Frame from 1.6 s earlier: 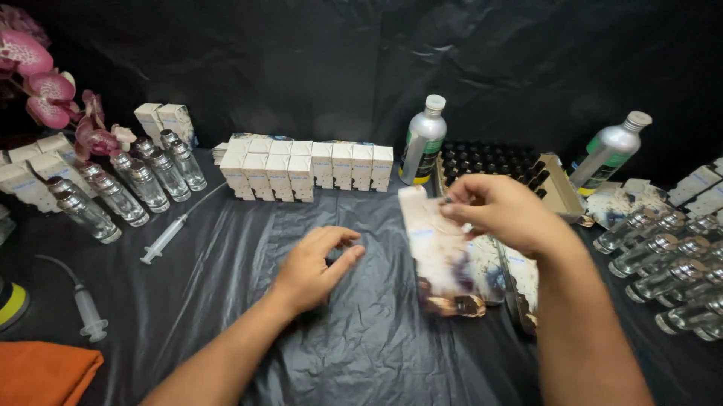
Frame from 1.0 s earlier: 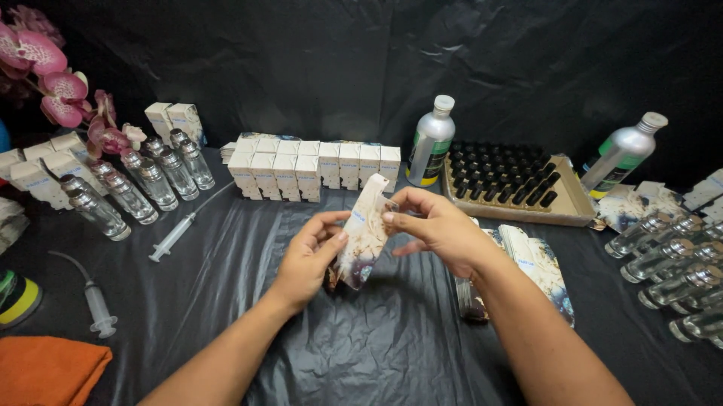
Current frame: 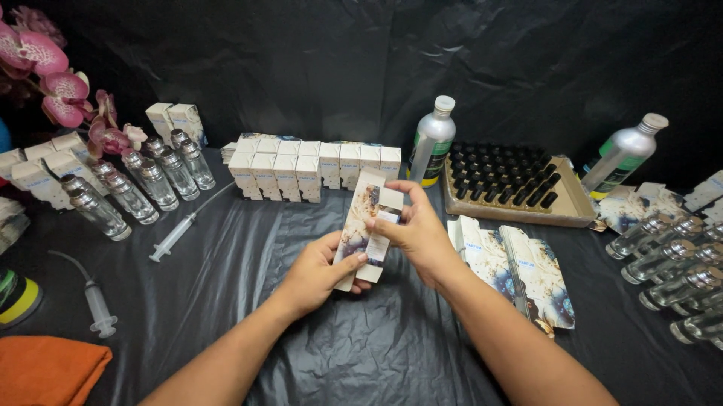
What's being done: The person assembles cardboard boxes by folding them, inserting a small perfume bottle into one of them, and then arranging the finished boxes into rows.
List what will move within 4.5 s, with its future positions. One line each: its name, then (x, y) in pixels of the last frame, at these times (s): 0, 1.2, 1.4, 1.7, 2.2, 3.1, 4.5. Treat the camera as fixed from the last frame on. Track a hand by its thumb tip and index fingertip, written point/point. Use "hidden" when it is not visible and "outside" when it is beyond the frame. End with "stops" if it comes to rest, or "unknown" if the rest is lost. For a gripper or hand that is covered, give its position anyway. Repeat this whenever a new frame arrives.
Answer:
left hand: (367, 255)/(368, 247) (374, 264)/(373, 258) (369, 263)/(367, 257) (366, 262)/(367, 258) (366, 260)/(366, 260) (359, 247)/(354, 238) (355, 241)/(360, 261)
right hand: (364, 223)/(385, 188) (357, 236)/(369, 197) (356, 237)/(365, 197) (355, 246)/(360, 206) (365, 230)/(373, 199) (388, 204)/(396, 178) (358, 244)/(360, 230)

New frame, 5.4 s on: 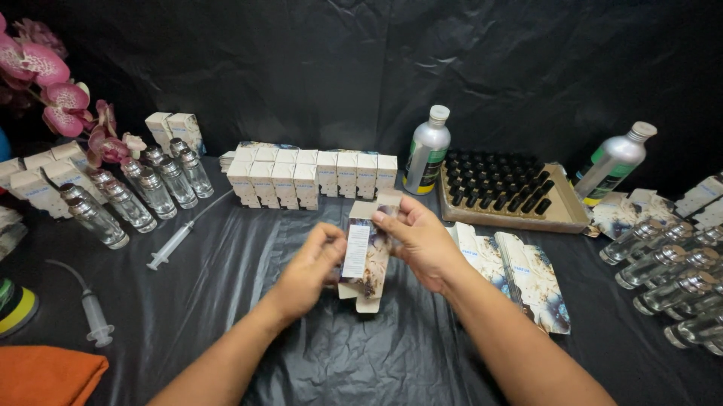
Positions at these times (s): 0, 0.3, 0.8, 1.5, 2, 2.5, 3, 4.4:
white floral perfume box: (367, 251) (368, 248) (358, 249) (367, 270) (373, 278) (376, 281) (373, 280) (369, 277)
left hand: (344, 240)/(349, 245) (360, 259)/(347, 254) (353, 264)/(337, 206) (366, 281)/(365, 237) (369, 287)/(370, 243) (372, 292)/(374, 247) (370, 290)/(372, 246) (366, 288)/(368, 242)
right hand: (368, 215)/(369, 203) (375, 211)/(371, 198) (358, 236)/(367, 196) (377, 207)/(363, 203) (372, 219)/(369, 208) (368, 223)/(370, 213) (375, 222)/(369, 211) (380, 222)/(366, 211)

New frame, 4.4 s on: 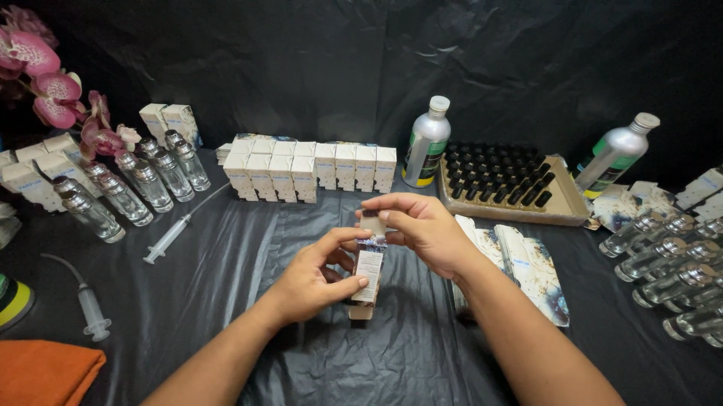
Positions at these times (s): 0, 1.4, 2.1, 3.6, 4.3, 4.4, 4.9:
white floral perfume box: (367, 271) (359, 262) (362, 221) (373, 272) stops
left hand: (364, 282)/(366, 235) (354, 265)/(340, 215) (332, 242)/(313, 209) (372, 283)/(371, 242) stops
right hand: (379, 215)/(364, 204) (368, 234)/(353, 224) (370, 227)/(400, 150) (362, 224)/(364, 211) (368, 222)/(366, 208) stops

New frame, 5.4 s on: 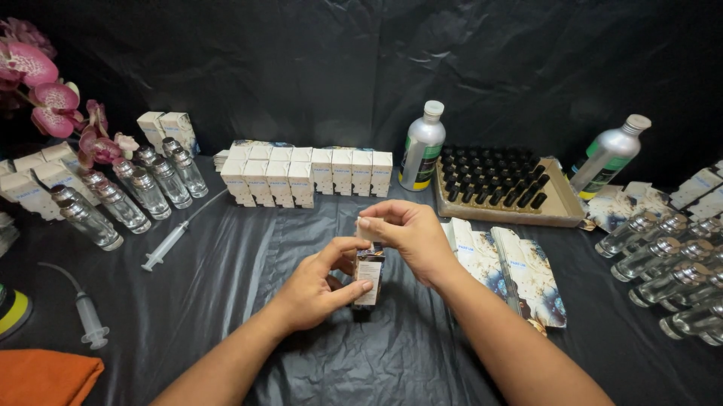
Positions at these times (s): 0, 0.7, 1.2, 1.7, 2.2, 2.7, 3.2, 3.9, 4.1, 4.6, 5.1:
white floral perfume box: (367, 274) (365, 274) (363, 273) (355, 266) (353, 253) (352, 250) (354, 251) (362, 255) (359, 254) (352, 249) (350, 254)
small black-capped perfume bottle: hidden hidden hidden hidden hidden hidden (546, 180) (371, 207) (365, 220) hidden hidden
left hand: (366, 286)/(366, 246) (363, 285)/(364, 244) (362, 285)/(362, 243) (356, 280)/(361, 233) (351, 270)/(332, 207) (348, 269)/(329, 207) (351, 269)/(333, 209) (356, 267)/(346, 213) (355, 267)/(346, 216) (350, 258)/(339, 209) (353, 261)/(349, 224)
right hand: (359, 222)/(360, 211) (362, 221)/(359, 212) (371, 220)/(358, 210) (356, 251)/(352, 201) (373, 228)/(370, 181) (547, 164)/(549, 155) (553, 177)/(553, 170) (381, 196)/(380, 175) (371, 209)/(371, 192) (346, 233)/(347, 208) (353, 241)/(368, 187)

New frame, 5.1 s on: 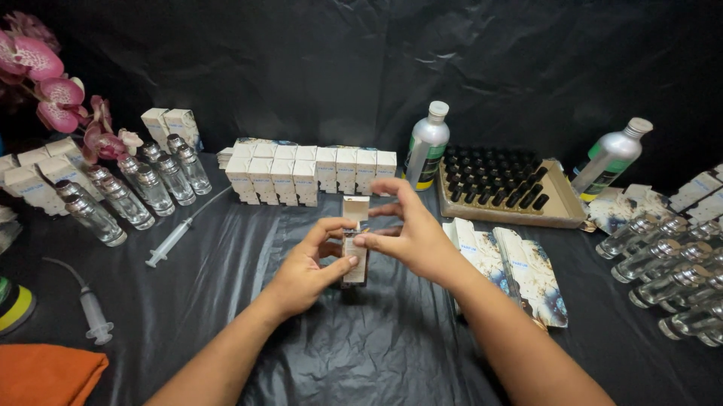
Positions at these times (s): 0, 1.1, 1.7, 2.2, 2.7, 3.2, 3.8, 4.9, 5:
white floral perfume box: (355, 253) (356, 244) (339, 224) (355, 218) (339, 185) (335, 183) (331, 179) stops
left hand: (357, 260)/(353, 223) (340, 238)/(336, 213) (352, 243)/(325, 226) (345, 238)/(331, 226) (243, 192)/(234, 187) (240, 186)/(225, 183) (241, 177)/(229, 175) stops
right hand: (358, 240)/(373, 186) (362, 232)/(354, 210) (350, 228)/(351, 193) (352, 234)/(367, 189) (337, 200)/(350, 175) (336, 204)/(349, 181) (333, 203)/(342, 187) stops

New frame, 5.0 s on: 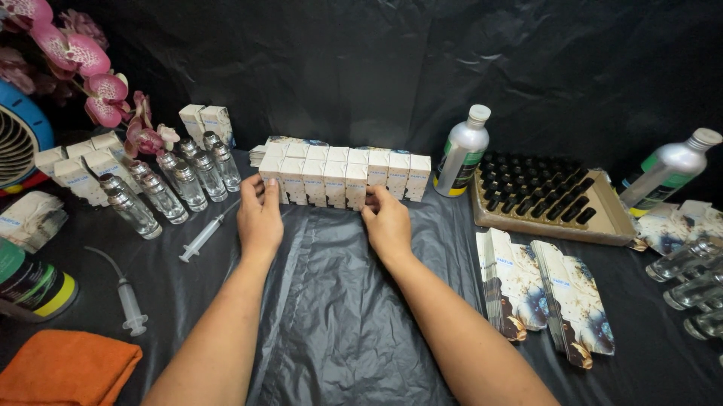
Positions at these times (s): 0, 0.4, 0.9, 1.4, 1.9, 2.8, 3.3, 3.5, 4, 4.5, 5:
white floral perfume box: (356, 186) (356, 186) (356, 185) (356, 185) (357, 186) (372, 200) stops
flat floral perfume box: (574, 299) (574, 299) (574, 299) (574, 299) (574, 299) (574, 299) (574, 299) (574, 299) (600, 303) (483, 254) (399, 258)
left hand: (271, 180)/(262, 177) (271, 181)/(260, 176) (272, 181)/(259, 177) (270, 182)/(254, 174) (268, 182)/(261, 177) (275, 165)/(272, 161) (402, 262)/(397, 270) (403, 271)/(398, 276) (408, 277)/(402, 283) (406, 272)/(410, 271) (374, 253)/(382, 231)
right hand: (363, 208)/(363, 191) (363, 208)/(365, 191) (362, 206)/(366, 191) (362, 207)/(369, 187) (361, 208)/(367, 188) (445, 220)/(445, 207) (563, 285)/(580, 247) (566, 287)/(587, 239) (600, 274)/(603, 258) (498, 227)/(496, 215) (416, 253)/(412, 241)

